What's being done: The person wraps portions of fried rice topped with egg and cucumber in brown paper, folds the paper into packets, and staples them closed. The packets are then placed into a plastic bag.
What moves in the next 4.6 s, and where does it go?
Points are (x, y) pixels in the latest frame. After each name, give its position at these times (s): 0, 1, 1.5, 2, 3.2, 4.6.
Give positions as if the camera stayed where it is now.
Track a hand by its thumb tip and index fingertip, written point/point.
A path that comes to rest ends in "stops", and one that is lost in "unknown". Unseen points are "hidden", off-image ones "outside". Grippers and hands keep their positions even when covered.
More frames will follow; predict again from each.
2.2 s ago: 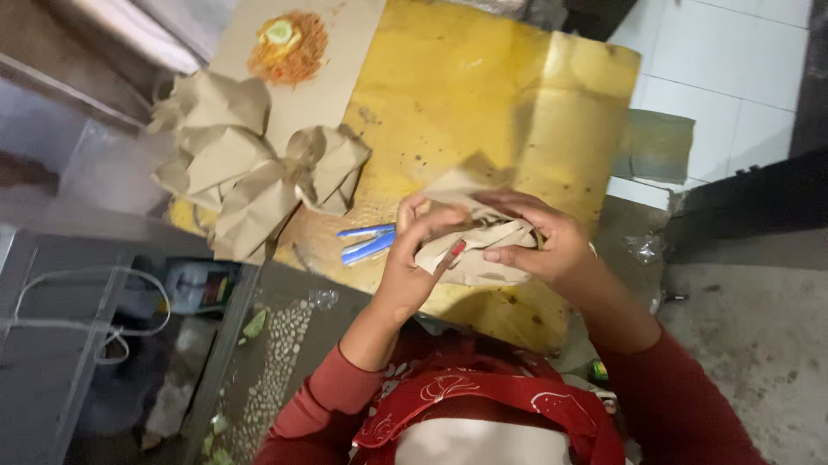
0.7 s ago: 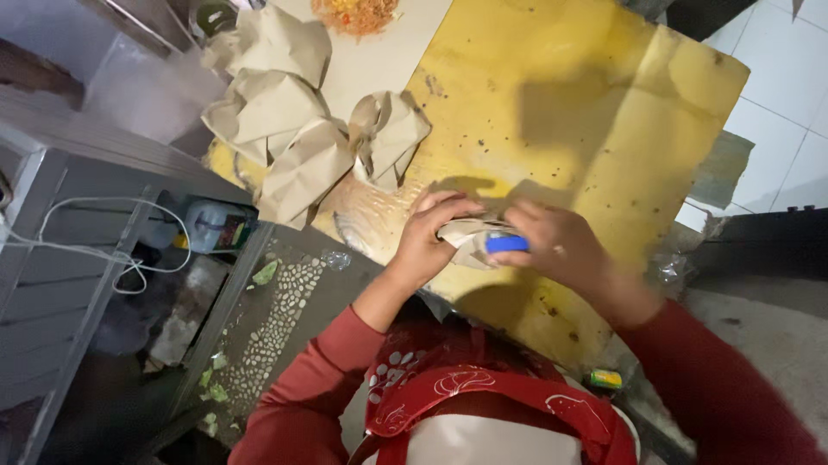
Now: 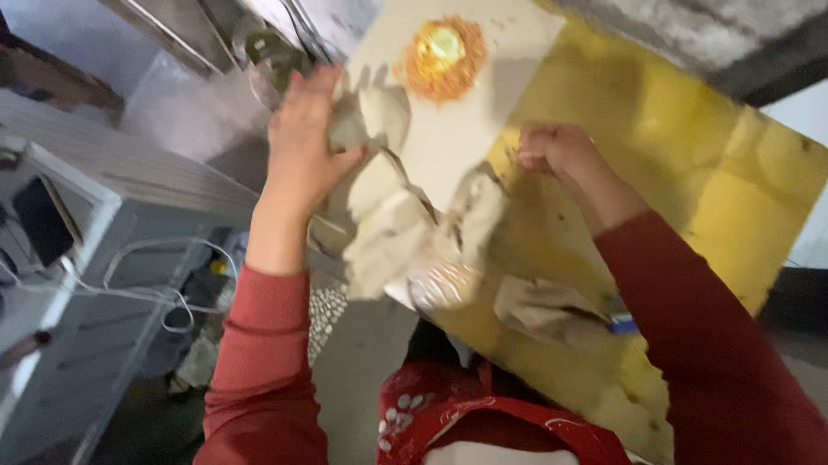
brown paper wrap of fried rice: (442, 62) (521, 70) (682, 157) (733, 177) (669, 171) outside
left hand: (361, 150)/(334, 70) (364, 119)/(376, 85) (393, 126)/(390, 81) (542, 233)/(557, 205) (619, 240)/(569, 224) (686, 167)/(710, 116)
right hand: (536, 138)/(532, 135) (628, 130)/(631, 129) (723, 270)/(731, 271) (758, 249)/(760, 242) (674, 87)/(669, 83) (716, 154)/(698, 145)

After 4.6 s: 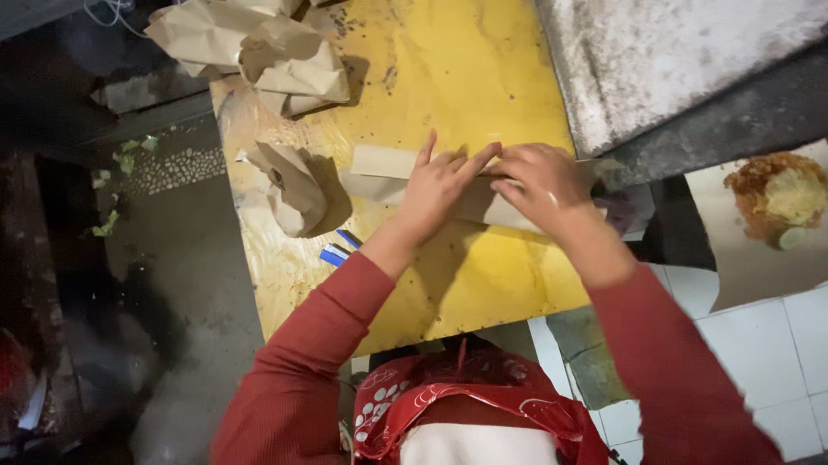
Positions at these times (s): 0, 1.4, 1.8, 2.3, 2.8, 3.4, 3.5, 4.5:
brown paper wrap of fried rice: (472, 191) (491, 225) (464, 199) (459, 209) (468, 215) (452, 237) (449, 238) (308, 304)
left hand: (464, 175)/(495, 137) (474, 217)/(522, 175) (470, 211)/(509, 179) (448, 277)/(422, 234) (420, 250)/(422, 231) (417, 254)/(429, 241) (421, 264)/(425, 243) (275, 318)/(236, 257)
right hand: (501, 194)/(500, 179) (566, 203)/(552, 195) (501, 217)/(496, 202) (444, 254)/(441, 250) (516, 238)/(522, 207) (464, 287)/(443, 237) (461, 294)/(444, 243) (366, 249)/(376, 215)

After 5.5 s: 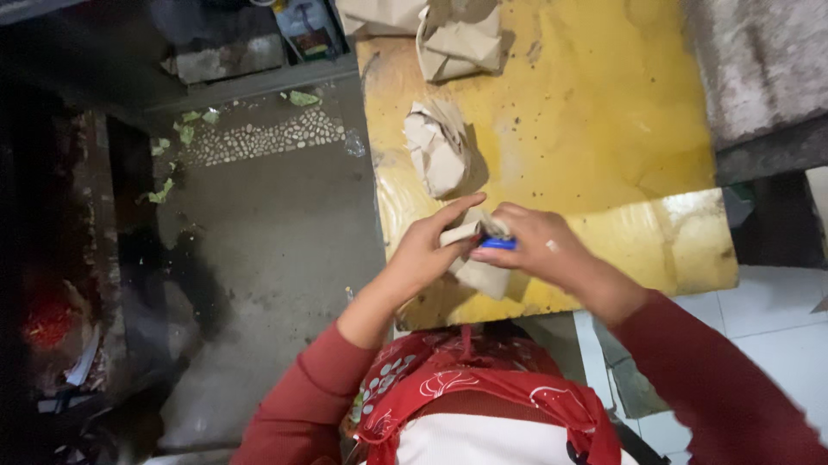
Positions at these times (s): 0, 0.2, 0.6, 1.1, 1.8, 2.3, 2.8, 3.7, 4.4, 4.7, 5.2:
blue stapler: (498, 240) (602, 181) (611, 188) (622, 197) stops
brown paper wrap of fried rice: (476, 253) (542, 188) (537, 162) stops
brown paper wrap of fried rice: (820, 207) (820, 207) (820, 207) (820, 207) (820, 207) (812, 195) outside outside outside outside outside
left hand: (471, 243)/(477, 194) (532, 198)/(540, 152) (453, 174)/(420, 143) (462, 188)/(452, 150) (753, 270)/(773, 242) (773, 248)/(718, 223) (795, 220)/(754, 184) outside/(825, 257) outside outside outside
right hand: (481, 261)/(498, 233) (571, 200)/(596, 171) (577, 176)/(608, 125) (463, 150)/(495, 81) outside outside outside outside outside outside outside

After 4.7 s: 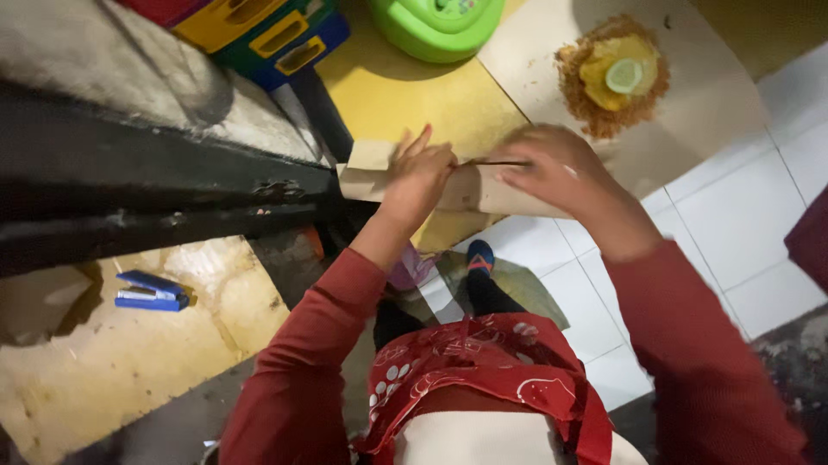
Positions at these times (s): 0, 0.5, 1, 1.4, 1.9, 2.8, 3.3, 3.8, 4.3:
brown paper wrap of fried rice: (459, 183) (474, 184) (489, 174) (483, 167) (512, 187) (483, 173) (448, 194) (434, 199) (395, 291)
left hand: (447, 166)/(451, 164) (451, 173)/(462, 166) (480, 148)/(482, 143) (478, 158)/(479, 142) (475, 172)/(488, 165) (491, 169)/(514, 138) (457, 249)/(432, 213) (409, 242)/(405, 218) (358, 283)/(350, 265)
right hand: (509, 181)/(503, 163) (526, 219)/(546, 198) (512, 199)/(514, 166) (494, 193)/(502, 155) (605, 164)/(569, 138) (508, 188)/(507, 176) (447, 224)/(447, 219) (490, 197)/(498, 175) (453, 299)/(465, 249)

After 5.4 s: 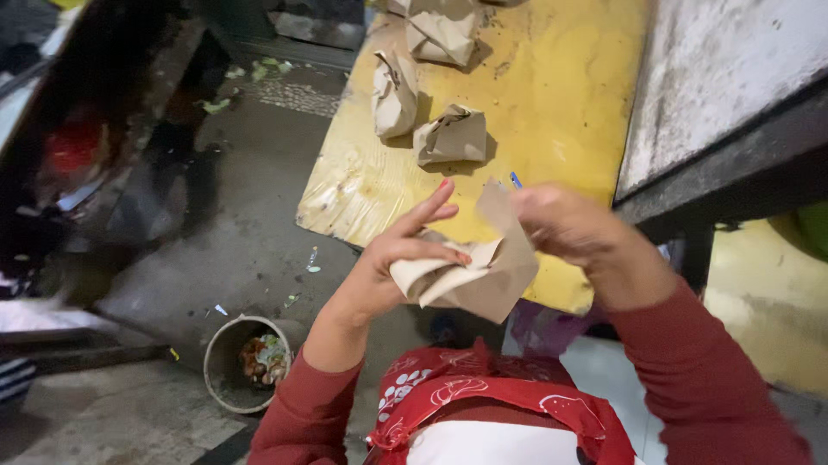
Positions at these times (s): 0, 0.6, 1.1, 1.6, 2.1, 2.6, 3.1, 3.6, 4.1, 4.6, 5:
blue stapler: (516, 181) (506, 185) (508, 172) (482, 208) (479, 209) (536, 215) stops
brown paper wrap of fried rice: (472, 269) (424, 218) (433, 201) (437, 208) (452, 208) (519, 130) (565, 173) stops
brown paper wrap of fried rice: outside outside outside outside outside outside outside outside outside (824, 358) (794, 350)
left hand: (436, 287)/(453, 260) (406, 220)/(396, 186) (415, 197)/(422, 175) (419, 200)/(437, 171) (439, 204)/(458, 175) (506, 145)/(518, 115) (711, 303)/(748, 273) (811, 306)/(775, 276) (802, 345)/(785, 329) (738, 385)/(734, 377) (725, 384)/(723, 381)
right hand: (504, 218)/(485, 223) (498, 201)/(524, 171) (509, 190)/(505, 159) (470, 237)/(473, 181) (468, 232)/(483, 204) (535, 205)/(566, 170) (762, 283)/(794, 258) outside outside outside (800, 297)/(795, 291)

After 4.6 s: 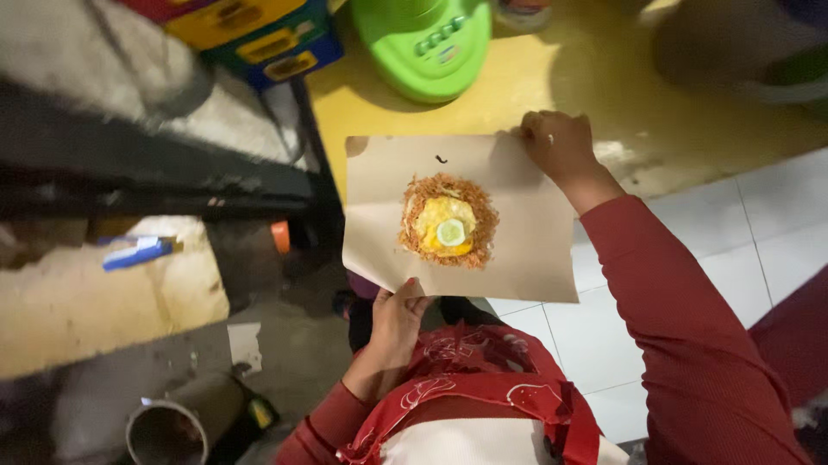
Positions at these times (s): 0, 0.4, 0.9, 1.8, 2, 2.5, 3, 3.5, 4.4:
brown paper wrap of fried rice: (448, 220) (431, 223) (433, 221) (434, 219) (436, 220) (423, 218) (412, 211) (430, 215) (442, 186)
left hand: (410, 281)/(411, 272) (414, 279)/(418, 274) (427, 278)/(443, 274) (435, 278)/(453, 283) (433, 277)/(454, 282) (428, 247)/(453, 246) (424, 212)/(438, 208) (420, 207)/(429, 197) (448, 178)/(444, 161)
right hand: (522, 132)/(528, 135) (423, 163)/(419, 159) (447, 137)/(433, 120) (449, 127)/(441, 119) (459, 128)/(452, 120) (439, 172)/(429, 169) (446, 206)/(441, 198) (475, 245)/(475, 239) (461, 204)/(464, 160)

